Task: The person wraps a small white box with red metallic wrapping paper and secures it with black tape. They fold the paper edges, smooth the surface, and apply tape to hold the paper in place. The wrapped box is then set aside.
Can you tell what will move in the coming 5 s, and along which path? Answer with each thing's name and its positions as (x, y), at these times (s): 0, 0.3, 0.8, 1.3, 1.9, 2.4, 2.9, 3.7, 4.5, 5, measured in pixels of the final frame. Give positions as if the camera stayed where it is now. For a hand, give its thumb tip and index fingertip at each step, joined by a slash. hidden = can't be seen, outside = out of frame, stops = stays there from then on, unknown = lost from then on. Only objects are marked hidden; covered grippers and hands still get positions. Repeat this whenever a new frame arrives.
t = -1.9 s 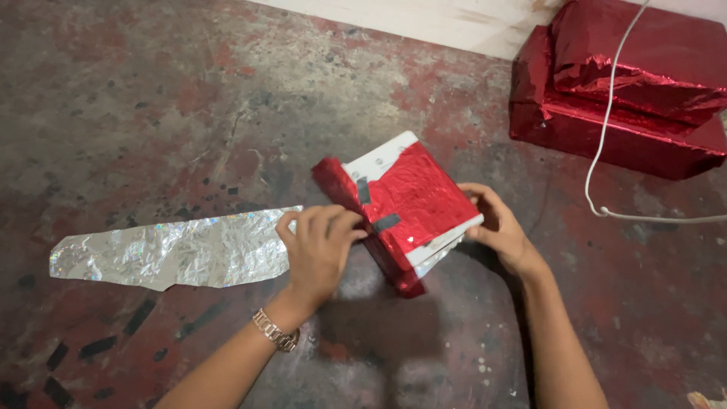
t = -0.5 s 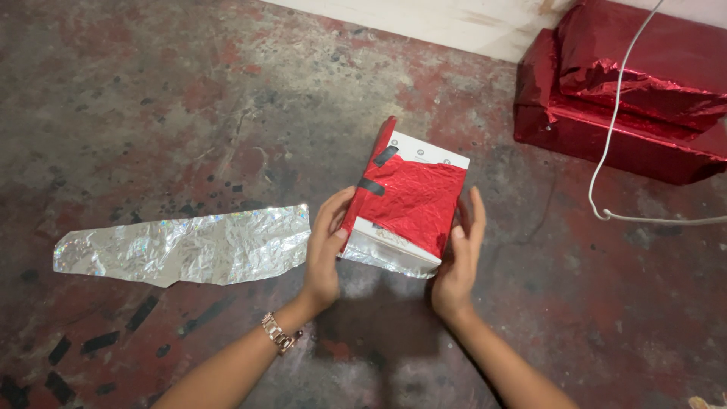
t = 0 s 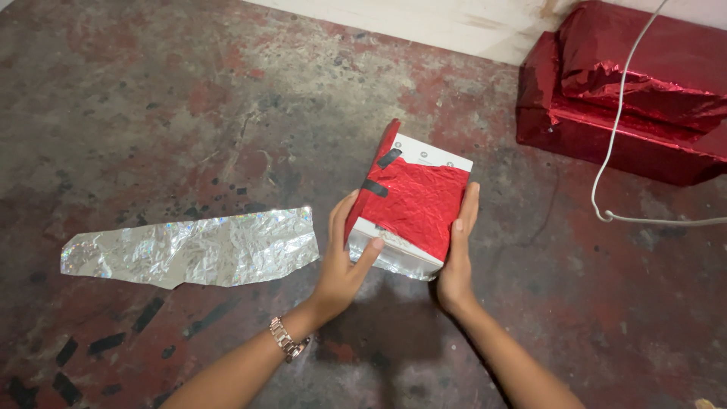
white box partly wrapped in red foil: (411, 206) (414, 203) (423, 212) (430, 211) (430, 210) (430, 210) (429, 214) (425, 217) (425, 217) (430, 221)
red and silver foil strip: (193, 251) (193, 251) (193, 251) (193, 251) (193, 251) (193, 251) (193, 251) (189, 239) (409, 197) (418, 207)
left hand: (377, 239)/(355, 193) (374, 235)/(353, 190) (361, 210)/(371, 169) (371, 193)/(365, 159) (360, 201)/(356, 175) (364, 202)/(356, 177) (330, 195)/(322, 169) (299, 181)/(291, 170) (496, 243)/(474, 219) (371, 200)/(359, 168)
right hand: (458, 220)/(474, 185) (466, 217)/(476, 184) (515, 200)/(499, 186) (505, 207)/(497, 182) (474, 193)/(510, 151) (468, 197)/(483, 168) (471, 194)/(494, 165) (510, 182)/(516, 167) (506, 180)/(504, 160) (498, 186)/(503, 163)

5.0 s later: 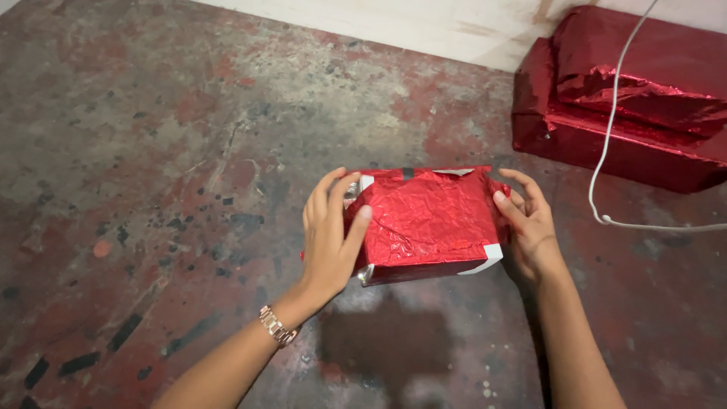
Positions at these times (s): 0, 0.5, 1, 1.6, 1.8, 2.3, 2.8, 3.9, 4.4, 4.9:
white box partly wrapped in red foil: (427, 231) (425, 229) (427, 233) (427, 233) (428, 232) (427, 230) (427, 230) (408, 225) stops
left hand: (367, 209)/(355, 175) (353, 213)/(346, 190) (345, 201)/(328, 177) (346, 199)/(343, 194) (351, 202)/(345, 193) (352, 208)/(352, 202) (355, 208)/(356, 212) (341, 199)/(343, 202) (340, 198)/(342, 201) (329, 190)/(338, 192)
right hand: (498, 196)/(502, 173) (484, 207)/(487, 188) (509, 198)/(511, 190) (494, 211)/(492, 196) (481, 217)/(479, 194) (466, 227)/(471, 194) (465, 229)/(470, 194) (463, 220)/(507, 177) (465, 218)/(498, 175) (474, 208)/(503, 171)

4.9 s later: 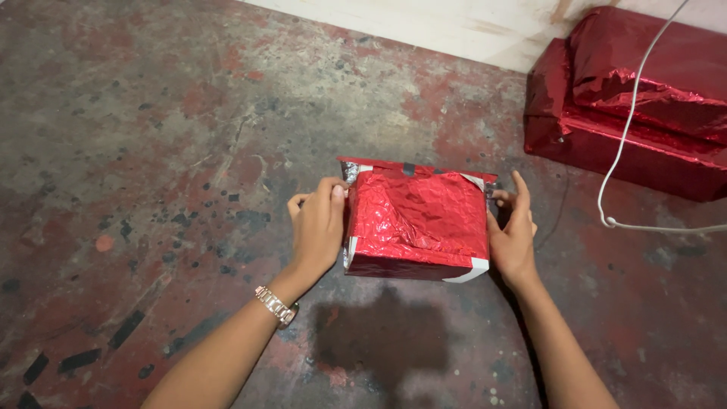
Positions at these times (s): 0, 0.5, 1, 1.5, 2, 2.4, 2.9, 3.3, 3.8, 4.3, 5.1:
white box partly wrapped in red foil: (417, 226) (419, 226) (417, 226) (417, 224) (416, 225) (415, 229) (415, 229) (417, 221) (409, 195) stops
red and silver foil strip: (416, 210) (419, 210) (417, 211) (417, 208) (417, 209) (422, 205) (478, 152) (494, 184) (514, 190) (524, 192) (528, 205)
left hand: (338, 189)/(347, 190) (345, 192)/(351, 186) (348, 193)/(349, 181) (350, 191)/(352, 179) (349, 192)/(352, 179) (314, 176)/(310, 156) (405, 256)/(406, 223) (413, 267)/(424, 236) (368, 228)/(393, 206) (405, 262)/(425, 235) (404, 261)/(380, 177)
right hand: (484, 211)/(515, 174) (510, 198)/(500, 183) (491, 204)/(493, 187) (473, 212)/(491, 184) (459, 217)/(504, 173) (523, 200)/(525, 183) (537, 212)/(549, 183) (488, 204)/(492, 176) (492, 209)/(536, 175) (504, 198)/(528, 183) (490, 206)/(480, 175)

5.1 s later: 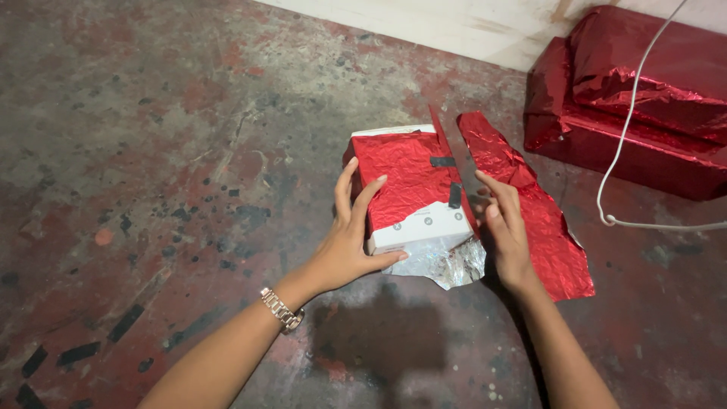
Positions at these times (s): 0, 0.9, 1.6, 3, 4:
left hand: (404, 260)/(381, 175) (442, 284)/(437, 249) (410, 243)/(359, 189) (407, 244)/(372, 186) (407, 247)/(388, 193)
right hand: (490, 205)/(480, 175) (479, 219)/(475, 207) (477, 231)/(483, 205) (455, 234)/(457, 233) (459, 231)/(470, 235)

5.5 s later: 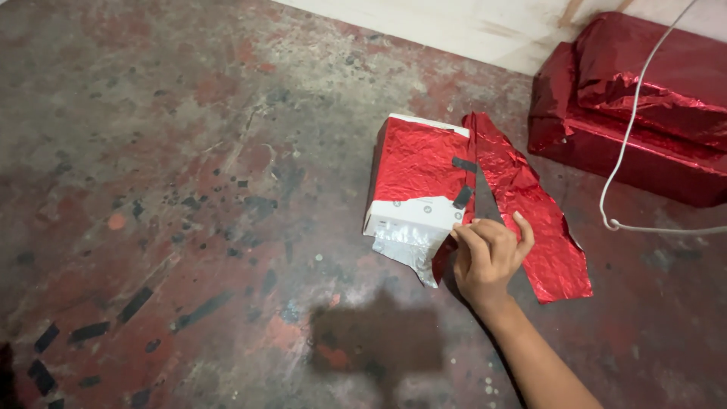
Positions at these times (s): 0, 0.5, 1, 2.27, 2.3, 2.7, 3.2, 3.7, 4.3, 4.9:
right hand: (457, 228)/(460, 225) (458, 229)/(474, 229) (459, 228)/(475, 233) (471, 222)/(468, 215) (471, 222)/(468, 215) (491, 222)/(470, 215) (470, 221)/(469, 211) (470, 222)/(491, 208) (473, 222)/(486, 216) (472, 222)/(484, 218)

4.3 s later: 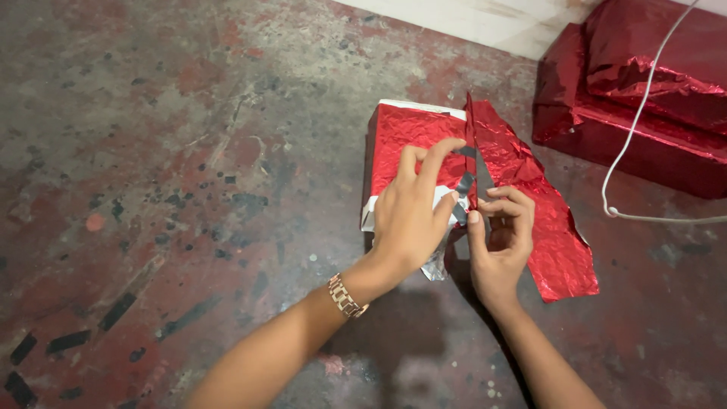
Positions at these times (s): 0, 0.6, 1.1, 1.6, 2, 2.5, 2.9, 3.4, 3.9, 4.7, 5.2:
left hand: (452, 195)/(457, 143) (444, 192)/(453, 141) (459, 235)/(458, 205) (440, 237)/(478, 223) (422, 228)/(466, 217) (427, 252)/(439, 235) (425, 268)/(434, 241) (421, 248)/(427, 238) (425, 238)/(420, 236) (408, 220)/(376, 182) (355, 177)/(334, 150)
right hand: (472, 213)/(485, 207) (470, 214)/(484, 209) (492, 219)/(483, 213) (512, 202)/(523, 192) (440, 230)/(503, 177) (433, 234)/(498, 171) (430, 236)/(497, 168) (431, 237)/(484, 169) (435, 253)/(487, 166) (431, 238)/(477, 173) (429, 240)/(463, 178)

